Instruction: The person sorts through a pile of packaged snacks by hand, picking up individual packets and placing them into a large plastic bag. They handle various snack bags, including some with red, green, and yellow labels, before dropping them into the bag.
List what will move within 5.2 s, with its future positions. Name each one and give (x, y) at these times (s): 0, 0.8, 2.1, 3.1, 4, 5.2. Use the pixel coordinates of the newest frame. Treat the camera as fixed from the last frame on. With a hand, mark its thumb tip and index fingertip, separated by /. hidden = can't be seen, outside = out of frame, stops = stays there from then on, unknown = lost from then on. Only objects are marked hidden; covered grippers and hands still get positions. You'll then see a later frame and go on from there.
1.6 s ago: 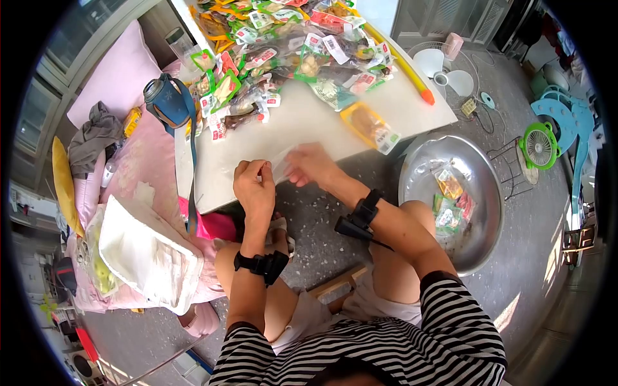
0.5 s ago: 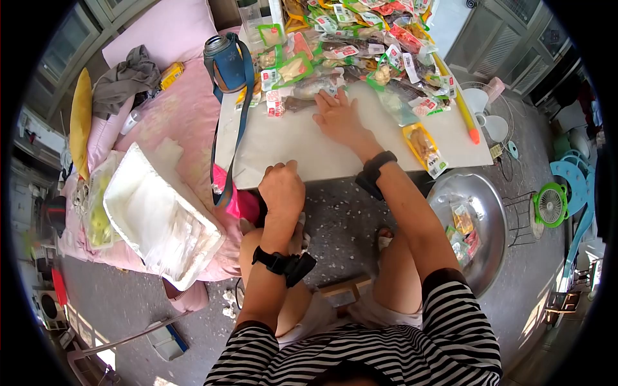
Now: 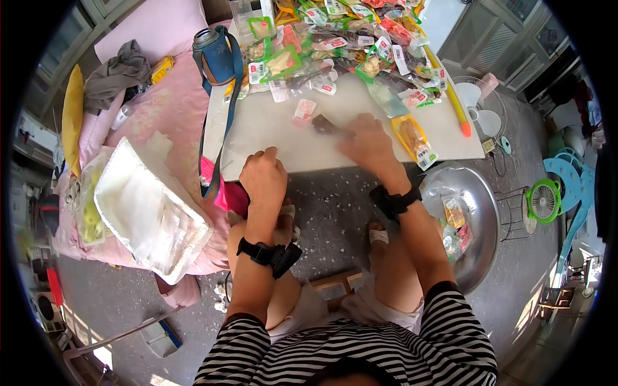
clear plastic bag: (263, 135) (266, 136) (279, 137) (276, 131) (281, 132) (270, 133)
clear dark-meat packet with red label: (325, 124) (351, 122) (286, 135) (281, 122) (284, 125) (262, 132)
clear dark-meat packet with red label: hidden hidden hidden (321, 100) (349, 97) (280, 130)
left hand: (270, 162)/(273, 154) (286, 156)/(280, 159) (308, 164)/(315, 145) (299, 166)/(292, 149) (296, 164)/(291, 154) (298, 164)/(299, 150)
right hand: (346, 145)/(352, 129) (374, 143)/(377, 137) (326, 154)/(321, 155) (351, 103)/(353, 97) (377, 116)/(372, 114) (309, 149)/(303, 147)

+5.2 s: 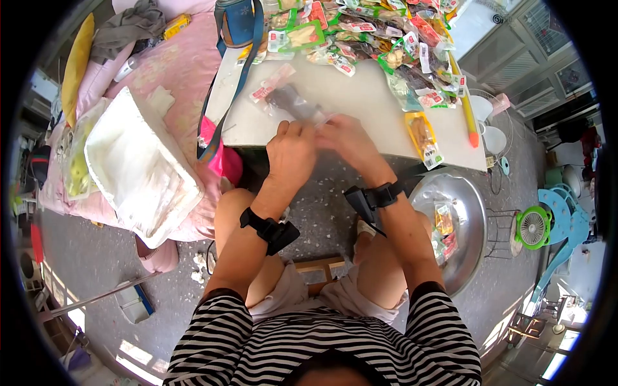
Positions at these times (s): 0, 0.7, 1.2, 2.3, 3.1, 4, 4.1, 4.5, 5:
clear plastic bag: (283, 101) (278, 96) (276, 99) (280, 98) (280, 98) (269, 95) stops
clear dark-meat packet with red label: (294, 100) (283, 94) hidden hidden hidden hidden hidden hidden hidden
clear dark-meat packet with red label: hidden hidden hidden (367, 100) (352, 139) (331, 126) (319, 121) (284, 99) (271, 88)
left hand: (307, 138)/(310, 124) (298, 137)/(300, 127) (292, 138)/(294, 131) (294, 134)/(297, 126) (295, 131)/(293, 130) (297, 125)/(295, 126) (297, 127)/(296, 126) (294, 124)/(295, 116) (295, 131)/(295, 127)
right hand: (320, 125)/(314, 122) (312, 121)/(306, 118) (354, 85)/(354, 76) (352, 113)/(374, 116) (365, 142)/(375, 103) (355, 124)/(355, 130) (345, 121)/(345, 126) (318, 116)/(309, 110) (302, 113)/(296, 108)

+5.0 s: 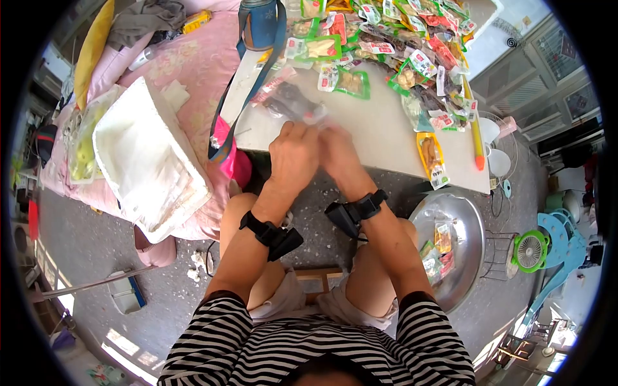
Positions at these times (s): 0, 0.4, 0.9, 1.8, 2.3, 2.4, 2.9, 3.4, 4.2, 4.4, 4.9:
clear plastic bag: (288, 100) (288, 103) (309, 106) (338, 169) (345, 200) (350, 205) (490, 229) (472, 239) (447, 252) stops
clear plastic bag: hidden hidden hidden hidden hidden hidden hidden hidden (295, 138) (330, 132) (324, 124)
left hand: (312, 142)/(312, 139) (316, 143)/(309, 141) (330, 145)/(334, 125) (357, 164)/(359, 155) (372, 189)/(375, 188) (374, 194)/(377, 193) (355, 169)/(360, 163) (151, 171)/(140, 159) (346, 144)/(348, 151) (350, 141)/(349, 147) (336, 148)/(339, 144)
right hand: (319, 125)/(314, 119) (358, 115)/(360, 112) (362, 112)/(360, 106) (443, 137)/(441, 127) (379, 191)/(382, 189) (386, 203)/(388, 201) (503, 243)/(503, 244) (509, 266)/(501, 259) (358, 139)/(346, 148) (366, 140)/(357, 149) (356, 126)/(360, 122)

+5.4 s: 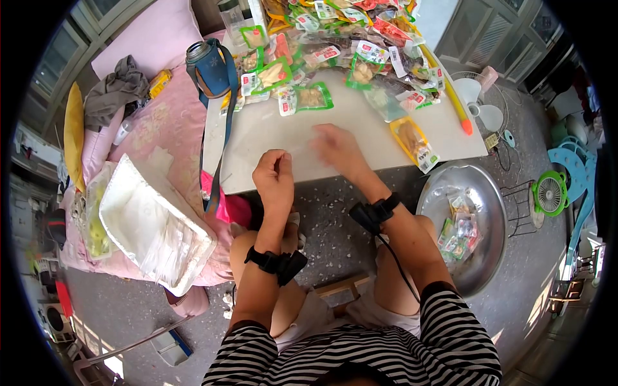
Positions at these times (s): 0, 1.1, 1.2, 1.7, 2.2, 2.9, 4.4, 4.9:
clear plastic bag: (273, 145) (260, 148) (259, 148) (273, 147) (267, 150) stops
clear dark-meat packet with red label: (313, 60) (315, 63) (327, 75) (349, 130) (351, 144) (337, 173) (311, 165) (310, 171)
left hand: (286, 156)/(286, 156) (300, 175)/(298, 164) (301, 174)/(297, 168) (301, 173)/(296, 163) (296, 168)/(294, 166) (288, 164)/(288, 164) (292, 168)/(293, 157) (300, 175)/(307, 158)
right hand: (311, 143)/(313, 132) (330, 68)/(327, 65) (343, 94)/(340, 88) (366, 135)/(367, 133) (377, 144)/(377, 143) (362, 165)/(357, 162) (334, 161)/(329, 155) (332, 167)/(323, 162)

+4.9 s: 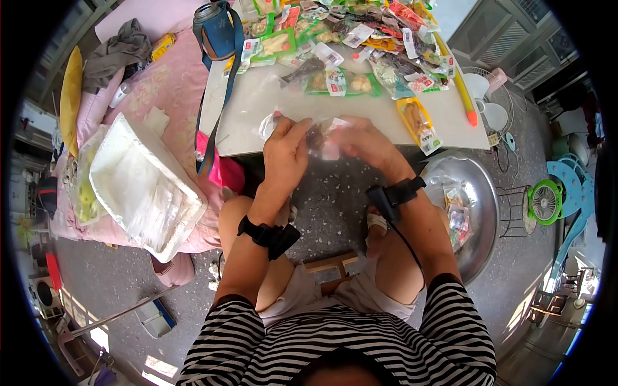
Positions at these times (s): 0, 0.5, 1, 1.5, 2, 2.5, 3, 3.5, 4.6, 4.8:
clear dark-meat packet with red label: (312, 136) (299, 114) (270, 106) stops
clear dark-meat packet with red label: (304, 70) (304, 70) (304, 70) (290, 75) (315, 62) (347, 104) (350, 134) (313, 119) (251, 116) (254, 115)
left hand: (300, 139)/(310, 122) (300, 139)/(307, 124) (295, 135)/(300, 123) (293, 143)/(292, 136) (288, 141)/(291, 132) (293, 138)/(290, 134) (292, 132)/(293, 131) (294, 132)/(296, 123) (289, 136)/(292, 123) (296, 138)/(301, 124)
right hand: (335, 135)/(326, 129) (327, 130)/(326, 137) (319, 122)/(312, 124) (280, 79)/(289, 69) (333, 66)/(331, 62) (384, 114)/(381, 111) (395, 130)/(394, 129) (350, 124)/(351, 124) (319, 124)/(329, 129) (407, 87)/(406, 93)

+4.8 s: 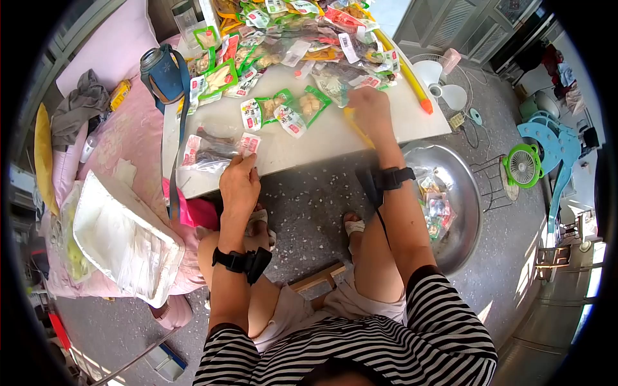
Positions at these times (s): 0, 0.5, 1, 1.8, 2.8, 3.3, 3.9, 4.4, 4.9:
clear dark-meat packet with red label: hidden hidden (300, 115) (293, 144) (228, 142) (228, 144) (223, 140) (215, 137) hidden
left hand: (250, 169)/(253, 154) (245, 171)/(250, 160) (247, 171)/(250, 161) (239, 163)/(241, 159) (241, 167)/(241, 154) (244, 167)/(245, 155) (241, 168)/(242, 155) (245, 167)/(247, 156) (260, 173)/(248, 154)
right hand: (349, 93)/(349, 100) (351, 86)/(349, 78) (336, 137)/(337, 117) (336, 130)/(332, 134) (263, 147)/(255, 147) (263, 153)/(257, 151) (259, 153)/(259, 153) (254, 148)/(255, 150) (260, 135)/(271, 123)

